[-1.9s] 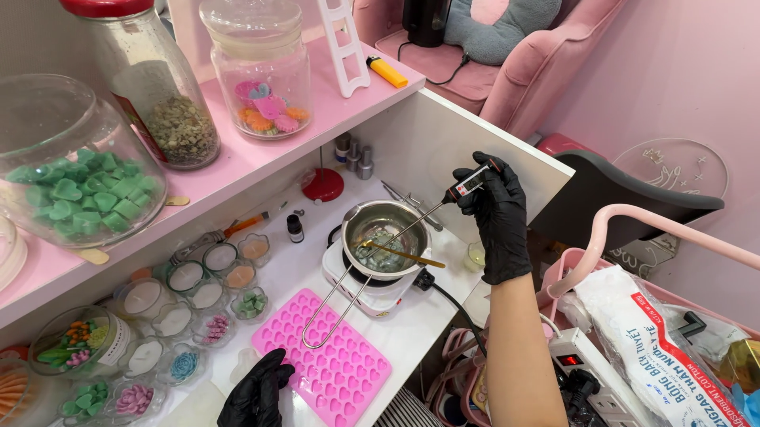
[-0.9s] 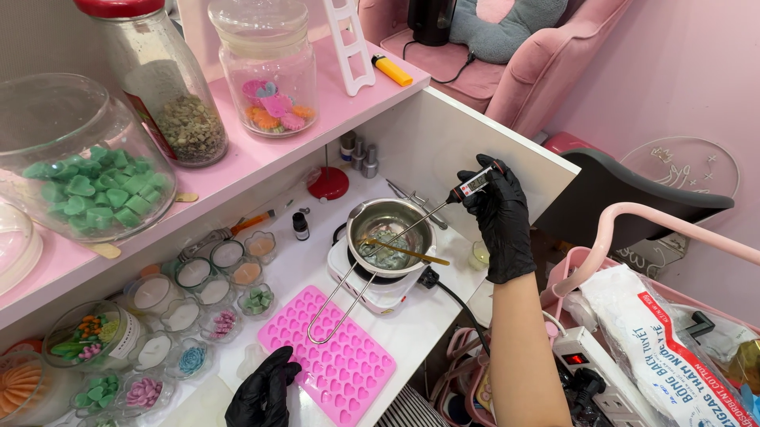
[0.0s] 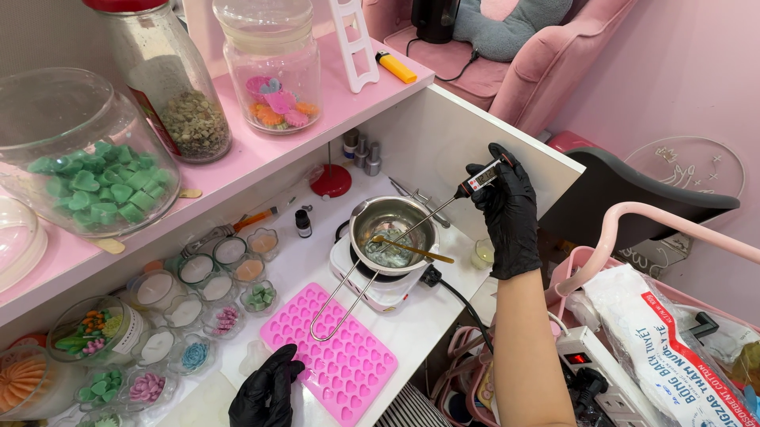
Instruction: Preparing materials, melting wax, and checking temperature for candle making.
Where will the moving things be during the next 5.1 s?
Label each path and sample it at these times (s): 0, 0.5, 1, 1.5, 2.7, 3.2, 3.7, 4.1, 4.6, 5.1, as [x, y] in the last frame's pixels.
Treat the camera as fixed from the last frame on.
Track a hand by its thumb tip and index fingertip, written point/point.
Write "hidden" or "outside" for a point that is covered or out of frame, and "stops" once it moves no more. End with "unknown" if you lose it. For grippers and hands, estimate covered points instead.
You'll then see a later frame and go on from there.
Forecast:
digital probe thermometer: [468, 187] [467, 188] [468, 188] [466, 190] [497, 179] [476, 195] [443, 219] [402, 251] [494, 196] [553, 218]
white cotton pad: hidden hidden hidden hidden outside outside [245, 374] outside [246, 407] [230, 393]
left hand: [283, 378]/[283, 361] [284, 376]/[287, 355] [283, 376]/[287, 354] [283, 376]/[287, 355] [130, 418]/[115, 401] outside [213, 394]/[219, 359] [235, 415]/[270, 389] [220, 418]/[254, 386] [196, 420]/[236, 382]
right hand: [503, 164]/[492, 147] [503, 165]/[491, 149] [504, 165]/[491, 149] [503, 167]/[489, 151] [512, 174]/[507, 169] unknown

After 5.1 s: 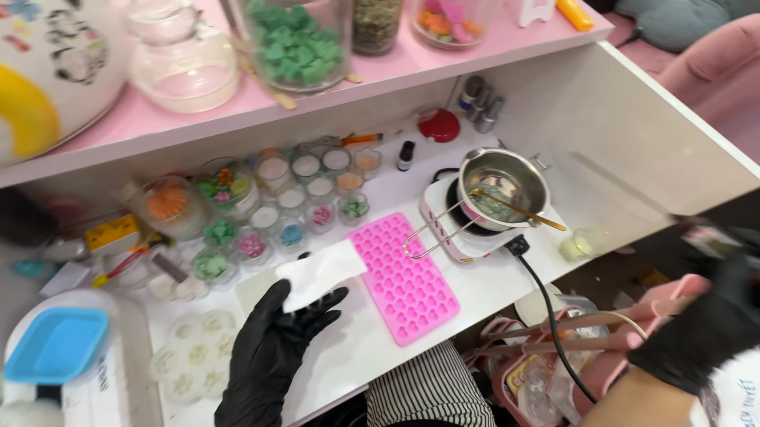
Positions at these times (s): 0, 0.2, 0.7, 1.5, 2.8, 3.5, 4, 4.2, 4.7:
digital probe thermometer: [689, 227] [581, 227] [526, 246] [540, 236] stops
white cotton pad: [321, 273] [322, 281] [332, 285] [331, 289] [326, 293] stops
gold stirring spoon: [519, 210] [519, 210] [519, 210] [534, 182] [547, 180] [541, 187] [535, 205] [545, 188] [532, 196]
left hand: [284, 285]/[315, 270] [286, 292]/[312, 281] [296, 296]/[320, 287] [295, 298]/[315, 292] [291, 299]/[310, 293] stops
right hand: [678, 241]/[701, 234] [601, 244]/[614, 240] [528, 255]/[533, 245] [553, 190]/[552, 177] [559, 192]/[557, 182] [558, 202]/[558, 191] [555, 210]/[551, 200] [559, 204]/[559, 192] [553, 207]/[547, 197]

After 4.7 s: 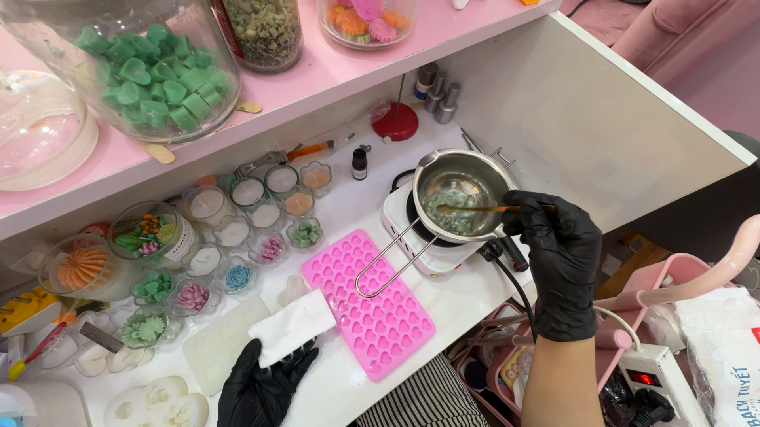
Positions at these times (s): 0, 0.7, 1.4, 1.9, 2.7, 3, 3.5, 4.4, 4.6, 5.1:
white cotton pad: [292, 326] [293, 328] [274, 318] [254, 310] [279, 289] [341, 207] stops
gold stirring spoon: [494, 209] [490, 204] [488, 202] [475, 206] [489, 209] [494, 211] stops
left hand: [255, 342]/[280, 328] [255, 343]/[277, 330] [243, 342]/[258, 323] [236, 323]/[213, 280] [275, 295]/[270, 276] [327, 217]/[325, 196] [415, 278]/[402, 230] [410, 282]/[401, 233] [411, 279]/[402, 229] [408, 268]/[391, 219]
right hand: [524, 208]/[516, 197] [509, 210]/[510, 196] [504, 206]/[502, 194] [503, 207]/[498, 193] [521, 209]/[512, 197] [527, 213]/[522, 198] [526, 215]/[516, 203] [533, 213]/[532, 200] [522, 214]/[524, 199] [529, 212]/[522, 198]

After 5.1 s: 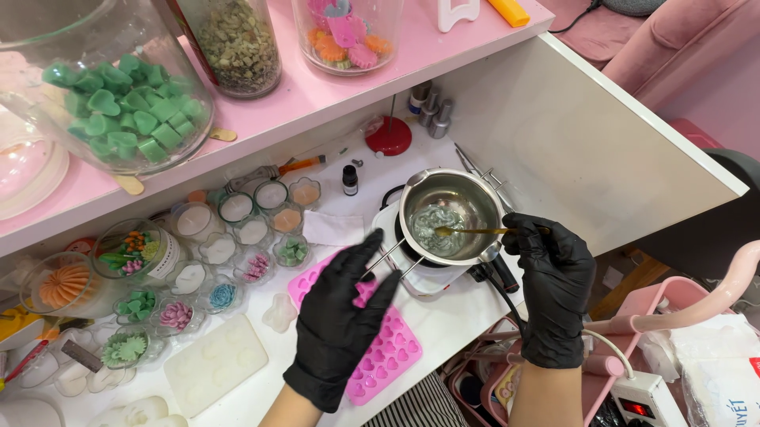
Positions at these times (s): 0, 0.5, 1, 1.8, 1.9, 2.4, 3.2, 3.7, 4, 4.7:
left hand: [396, 286]/[380, 236] [312, 306]/[309, 279] [305, 304]/[309, 282] [306, 306]/[315, 286] [306, 306]/[315, 286] [308, 304]/[315, 284] [308, 304]/[316, 286] [308, 302]/[318, 286] [309, 300]/[319, 286] [311, 306]/[321, 289]
right hand: [520, 231]/[513, 217] [521, 233]/[517, 221] [515, 230]/[511, 214] [531, 225]/[522, 216] [531, 228]/[521, 219] [564, 257]/[540, 242] [479, 269]/[486, 259] [494, 260]/[486, 253] [493, 261]/[486, 254] [500, 262]/[485, 254]

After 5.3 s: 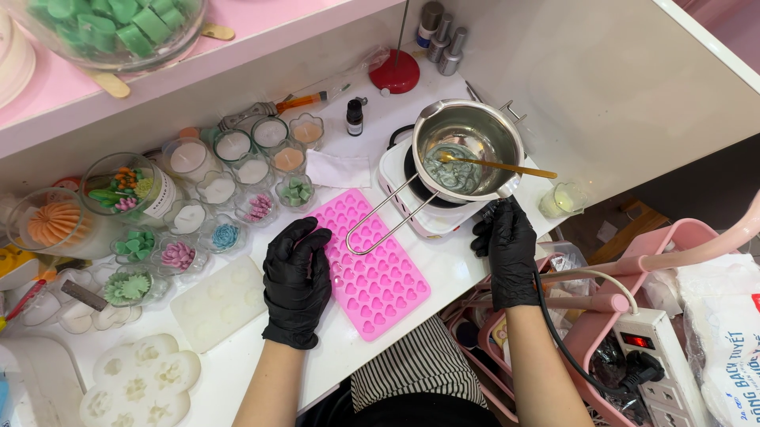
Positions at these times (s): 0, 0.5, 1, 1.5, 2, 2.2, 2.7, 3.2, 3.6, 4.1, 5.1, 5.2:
gold stirring spoon: [499, 166] [499, 166] [499, 166] [499, 166] [499, 166] [499, 166] [499, 166] [499, 166] [499, 166] [492, 161] [500, 154] [502, 151]
right hand: [505, 206]/[489, 204] [505, 205]/[490, 202] [506, 205]/[489, 204] [506, 206]/[490, 205] [505, 206]/[488, 207] [505, 206]/[490, 205] [484, 218]/[500, 207] [490, 214]/[502, 203] [478, 220]/[506, 207] [526, 162]/[535, 146] [531, 137]/[517, 134] [532, 136]/[519, 134]

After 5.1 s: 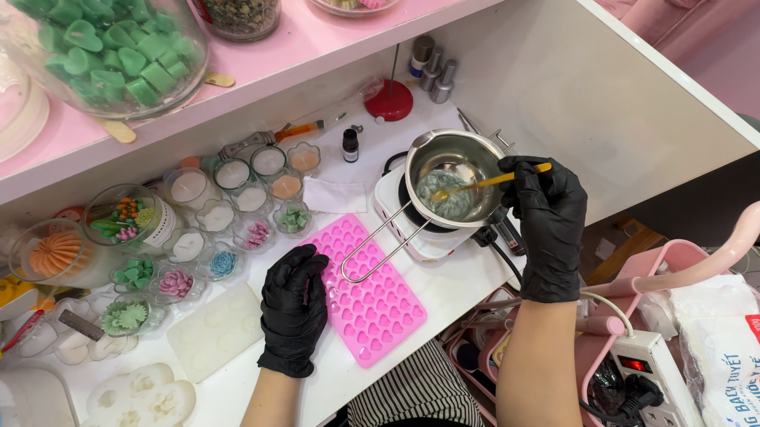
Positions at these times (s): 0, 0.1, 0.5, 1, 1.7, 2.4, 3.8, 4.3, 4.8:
gold stirring spoon: [493, 180] [496, 178] [494, 182] [507, 186] [506, 174] [487, 178] [498, 181] [511, 179] [511, 198]
right hand: [522, 166]/[509, 162] [523, 165]/[510, 162] [520, 165]/[509, 162] [536, 166]/[524, 164] [529, 171]/[521, 162] [517, 173]/[510, 162] [525, 176]/[516, 167] [539, 175]/[530, 167] [546, 179]/[534, 176]

